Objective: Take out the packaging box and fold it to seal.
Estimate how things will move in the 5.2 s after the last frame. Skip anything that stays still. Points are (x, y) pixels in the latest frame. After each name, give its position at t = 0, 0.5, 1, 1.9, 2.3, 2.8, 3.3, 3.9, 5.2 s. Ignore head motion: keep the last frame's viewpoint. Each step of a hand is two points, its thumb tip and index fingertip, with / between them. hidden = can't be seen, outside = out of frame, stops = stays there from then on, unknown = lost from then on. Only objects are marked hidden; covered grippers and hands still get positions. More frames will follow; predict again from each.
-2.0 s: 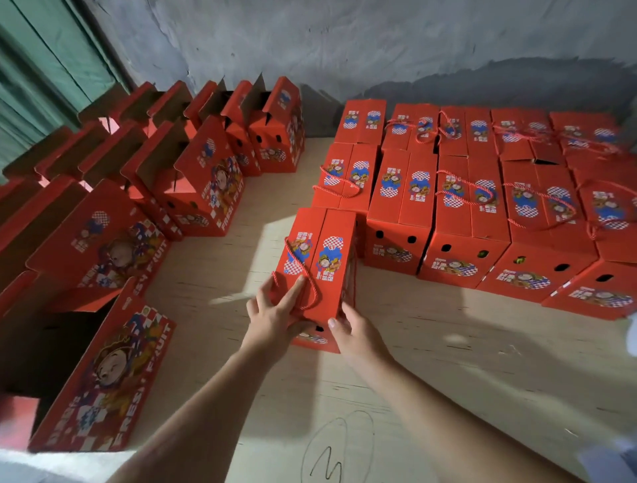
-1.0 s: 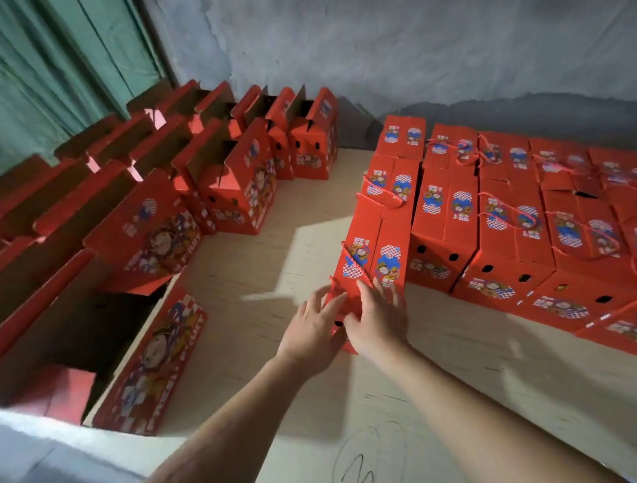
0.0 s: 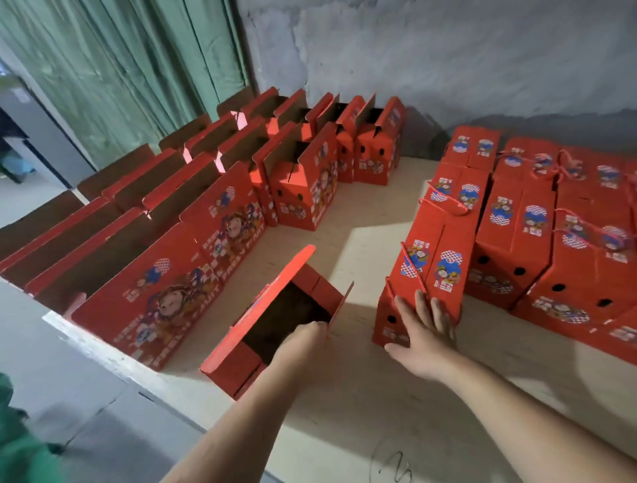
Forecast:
red fruit gift box with rope handles: (277, 327) (337, 368) (480, 438) (523, 459) (535, 465) (523, 452) (507, 419) (507, 416) (505, 414)
left hand: (331, 352)/(327, 348) (416, 408)/(412, 402) (599, 476)/(597, 479) (523, 460)/(491, 390) outside/(512, 386) outside/(557, 415) (536, 412)/(513, 355) (519, 396)/(526, 348) (534, 396)/(530, 362)
right hand: (385, 341)/(398, 293) (429, 379)/(424, 358) (595, 411)/(577, 405) (513, 418)/(502, 348) (532, 409)/(536, 378) (543, 405)/(556, 360) (541, 382)/(530, 340) (544, 373)/(540, 336) (530, 359)/(560, 320)

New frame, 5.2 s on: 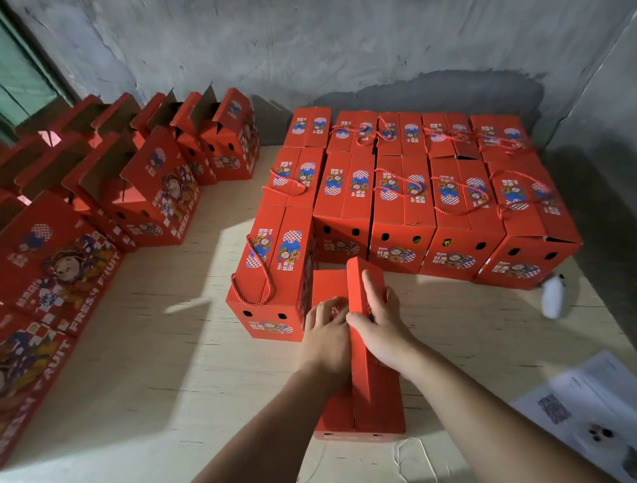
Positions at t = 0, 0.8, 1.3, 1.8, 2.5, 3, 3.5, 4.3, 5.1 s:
red fruit gift box with rope handles: (358, 359) (355, 355) (355, 353) (351, 354) (352, 359) (359, 368) (358, 317) (339, 286) (337, 280)
left hand: (361, 338)/(359, 309) (341, 316)/(337, 291) (317, 341)/(322, 362) (330, 334)/(303, 316) (301, 322)/(313, 336) (341, 264)/(343, 274) (346, 351)/(307, 311) (318, 337)/(320, 304) (84, 351)/(81, 317)
right hand: (348, 308)/(365, 267) (343, 310)/(352, 278) (381, 321)/(379, 344) (387, 353)/(379, 347) (361, 283)/(345, 273) (357, 269)/(360, 234) (346, 266)/(338, 243) (341, 299)/(375, 279) (144, 352)/(146, 307)

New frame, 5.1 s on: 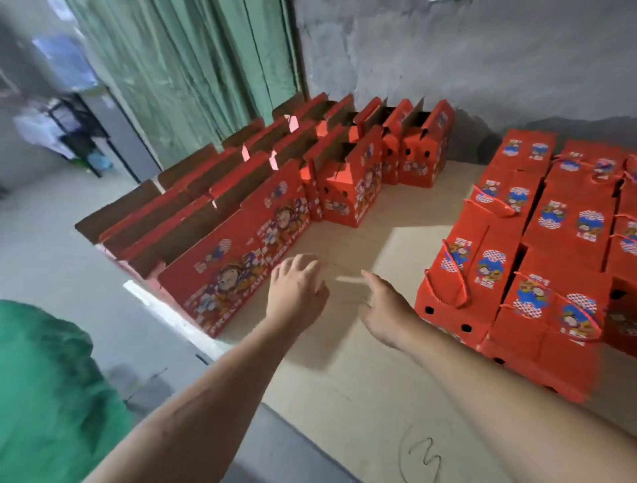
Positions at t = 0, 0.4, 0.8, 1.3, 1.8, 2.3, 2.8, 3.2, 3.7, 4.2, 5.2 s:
red fruit gift box with rope handles: (204, 274) (204, 272) (224, 277) (320, 316) (442, 425) outside outside outside outside outside outside
left hand: (323, 284)/(325, 258) (213, 261)/(202, 239) (235, 272)/(240, 276) (333, 332)/(336, 337) outside (609, 447)/(636, 436) (605, 456)/(587, 383) (590, 469)/(599, 409) outside/(617, 437) outside/(577, 460) outside/(584, 417)
right hand: (360, 304)/(364, 269) (310, 296)/(311, 264) (340, 301)/(343, 272) (375, 293)/(390, 285) (550, 381)/(558, 369) outside outside/(603, 466) outside outside/(608, 462) outside/(615, 455) outside

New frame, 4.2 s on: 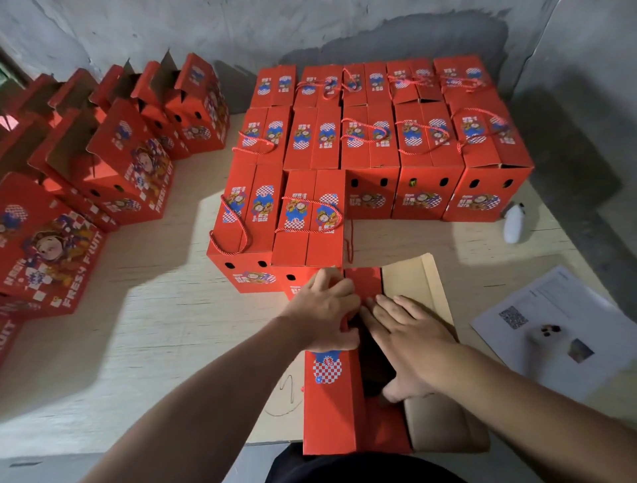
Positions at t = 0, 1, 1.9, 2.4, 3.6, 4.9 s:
left hand: (358, 333)/(348, 316) (353, 342)/(337, 285) (340, 332)/(340, 290) (342, 321)/(345, 298) (382, 377)/(361, 344) (370, 426)/(374, 396)
right hand: (374, 385)/(363, 298) (336, 413)/(346, 373) (339, 308)/(353, 267) (351, 306)/(353, 262) (347, 312)/(356, 276) (383, 395)/(382, 333)

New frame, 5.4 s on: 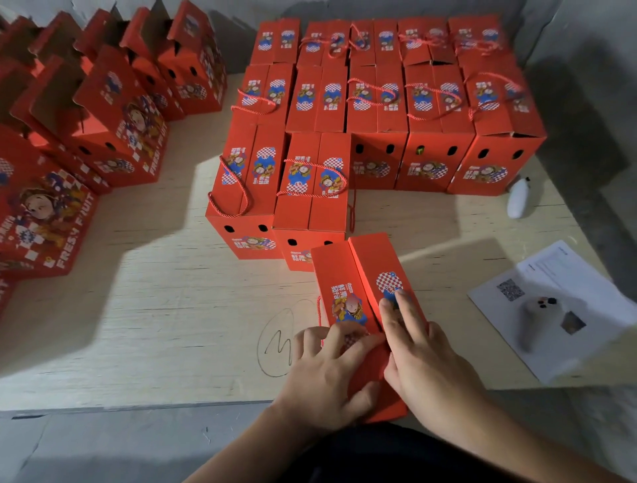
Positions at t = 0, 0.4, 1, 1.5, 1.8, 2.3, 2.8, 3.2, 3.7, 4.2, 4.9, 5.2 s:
red fruit gift box with rope handles: (366, 324) (368, 325) (379, 327) (391, 341) (397, 320) (433, 264) (442, 226) (392, 199) (386, 195) (392, 199) stops
left hand: (378, 383)/(379, 335) (374, 375)/(375, 327) (319, 314)/(322, 311) (402, 238)/(415, 240) (315, 239)/(304, 213) (439, 376)/(399, 265) (424, 231)/(393, 207) (388, 258)/(374, 196) (363, 251)/(357, 204) (326, 243)/(330, 218) (35, 210)/(17, 188) outside
right hand: (399, 376)/(390, 316) (376, 363)/(385, 318) (415, 324)/(403, 340) (331, 321)/(318, 290) (433, 237)/(417, 183) (454, 99)/(434, 83) (474, 69)/(456, 50) (376, 98)/(357, 91) (373, 211)/(407, 177) (322, 233)/(316, 196) (227, 241)/(215, 212) (248, 241)/(225, 217)

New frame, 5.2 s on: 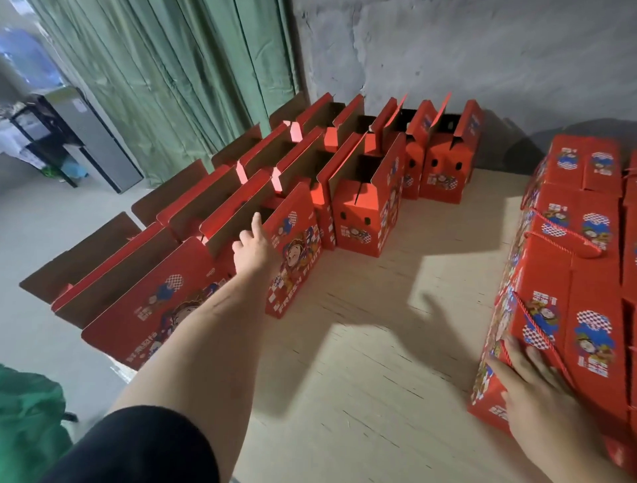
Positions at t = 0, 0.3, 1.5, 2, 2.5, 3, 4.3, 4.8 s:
red fruit gift box with rope handles: (274, 244) (281, 245) outside outside outside outside outside outside
left hand: (271, 255)/(257, 216) (290, 260)/(296, 258) outside outside outside outside outside outside
right hand: (534, 433)/(504, 378) (528, 433)/(502, 378) outside outside outside outside outside outside

